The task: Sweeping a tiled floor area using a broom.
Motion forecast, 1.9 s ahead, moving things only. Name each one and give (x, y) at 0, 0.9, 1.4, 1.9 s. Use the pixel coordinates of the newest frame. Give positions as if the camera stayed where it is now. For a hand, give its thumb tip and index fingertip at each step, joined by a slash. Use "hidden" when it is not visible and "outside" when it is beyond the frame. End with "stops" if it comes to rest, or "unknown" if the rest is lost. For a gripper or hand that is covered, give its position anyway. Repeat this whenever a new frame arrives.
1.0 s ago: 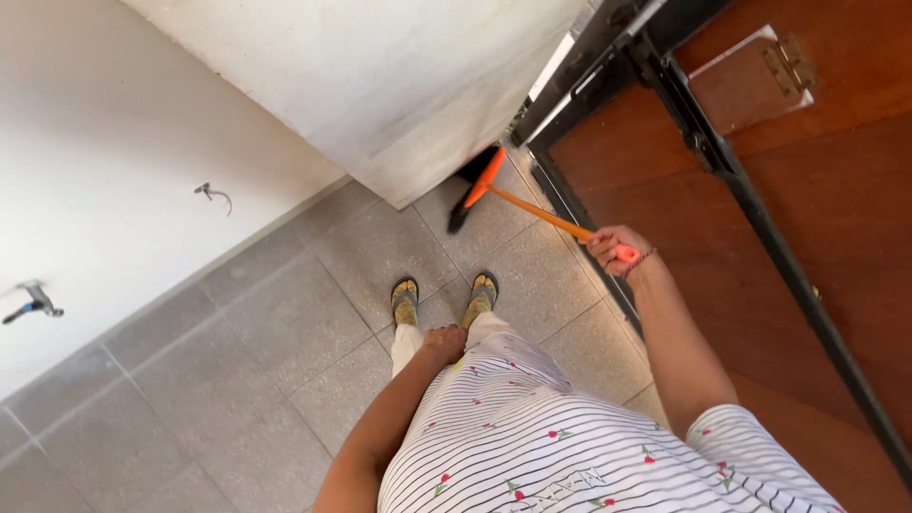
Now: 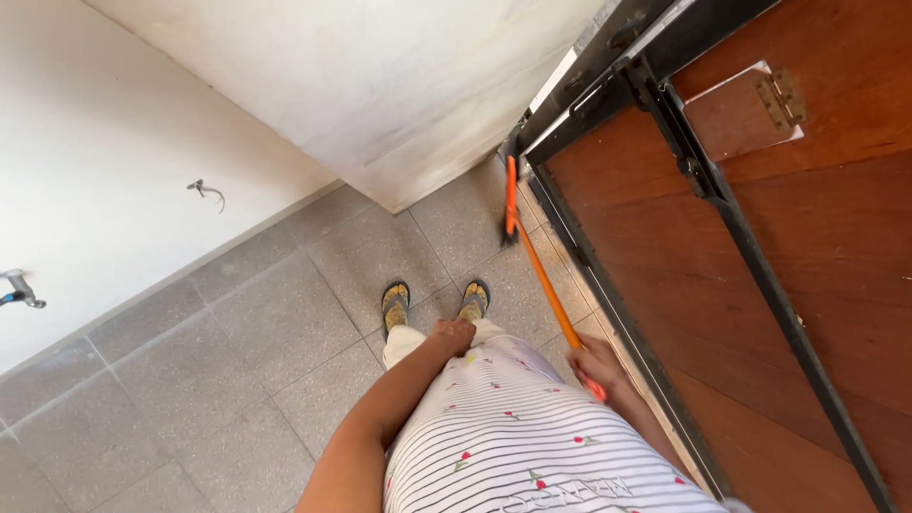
orange broom with black bristles: (530, 251) (522, 275) (500, 261) (490, 260)
left hand: (464, 345)/(468, 335) (448, 346)/(451, 337) (441, 346)/(445, 338) (440, 349)/(443, 339)
right hand: (571, 357)/(562, 349) (550, 363)/(545, 358) (536, 360)/(533, 365) (562, 310)/(566, 318)

